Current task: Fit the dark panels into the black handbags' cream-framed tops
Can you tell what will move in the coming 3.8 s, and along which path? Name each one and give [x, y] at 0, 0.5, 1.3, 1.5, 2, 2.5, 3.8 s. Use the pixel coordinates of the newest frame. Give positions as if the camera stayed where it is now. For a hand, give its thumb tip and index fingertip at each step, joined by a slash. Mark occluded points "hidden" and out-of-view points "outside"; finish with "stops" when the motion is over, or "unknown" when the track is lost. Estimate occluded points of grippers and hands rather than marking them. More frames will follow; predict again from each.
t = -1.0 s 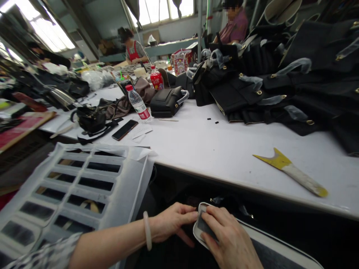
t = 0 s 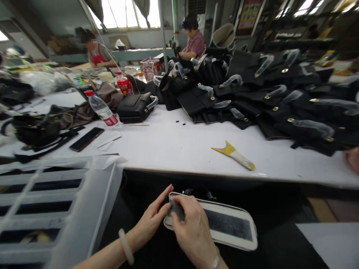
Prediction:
black handbag with cream-framed dark panel: [213, 222] [210, 218] [207, 215] [209, 218] [211, 217] [206, 217] [206, 227]
left hand: [171, 202]/[172, 186] [208, 229]/[236, 232] [250, 248]/[258, 244] [253, 252]/[263, 250] [251, 251]/[262, 250] [246, 250]/[260, 248] [160, 192]/[167, 187]
right hand: [179, 214]/[172, 201] [259, 222]/[251, 224] [244, 211]/[232, 216] [244, 210]/[235, 216] unknown

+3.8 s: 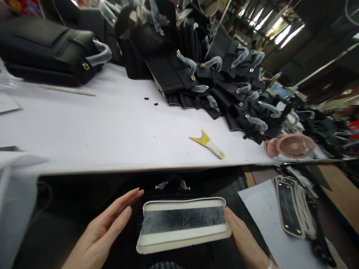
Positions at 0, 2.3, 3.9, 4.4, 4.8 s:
black handbag with cream-framed dark panel: [183, 220] [182, 218] [181, 220] [173, 216] [167, 222]
left hand: [128, 207]/[136, 191] [217, 209]/[217, 202] unknown
right hand: [225, 207]/[213, 203] [174, 187]/[176, 192] [174, 186]/[176, 199] [158, 190]/[162, 198] [148, 194]/[158, 211]

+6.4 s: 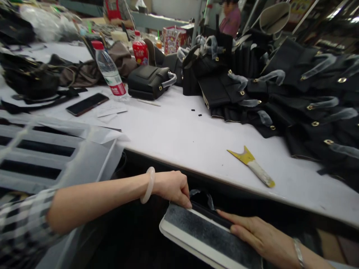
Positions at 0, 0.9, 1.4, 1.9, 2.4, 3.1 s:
black handbag with cream-framed dark panel: [210, 235] [206, 232] [209, 239] [212, 236] [214, 243] [213, 240]
left hand: [190, 208]/[189, 207] outside [241, 267]/outside [238, 262]/outside [243, 266]/outside [230, 262]/outside
right hand: [230, 226]/[218, 212] [243, 253]/[212, 230] unknown

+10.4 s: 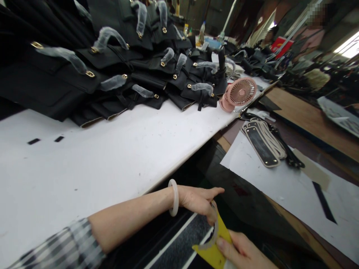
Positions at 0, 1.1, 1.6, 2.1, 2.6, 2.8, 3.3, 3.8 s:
black handbag with cream-framed dark panel: [182, 247] outside outside [182, 257] outside outside outside [178, 267]
yellow forked tool with taped handle: [223, 250] [240, 245] hidden hidden hidden [218, 189] [212, 193] [211, 190]
left hand: [210, 230]/[221, 189] [207, 214]/[200, 198] [202, 214]/[204, 213] [202, 211]/[202, 226] [203, 213]/[204, 220] [202, 214]/[201, 230] [199, 213]/[183, 182] [197, 213]/[190, 184]
right hand: [213, 237]/[209, 251] [229, 227]/[224, 251] unknown

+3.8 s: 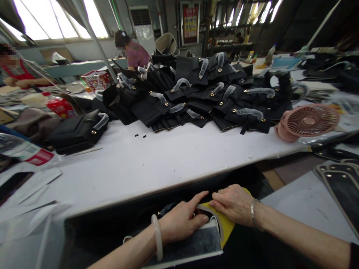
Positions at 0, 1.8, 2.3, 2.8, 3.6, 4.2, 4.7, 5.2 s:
black handbag with cream-framed dark panel: [179, 245] [173, 250] [164, 256] [143, 260] [156, 239] [169, 233] [171, 234] [164, 241]
yellow forked tool with taped handle: [229, 212] [219, 212] hidden hidden [127, 218] [127, 218] [126, 220] [133, 221]
left hand: [206, 218]/[209, 195] [121, 244]/[136, 226] [114, 252]/[135, 235] [113, 249]/[131, 244] [143, 220]/[149, 223] [153, 215]/[156, 220] [154, 214]/[158, 218] [144, 218]/[149, 222]
right hand: [211, 201]/[220, 205] [206, 215]/[205, 206] unknown

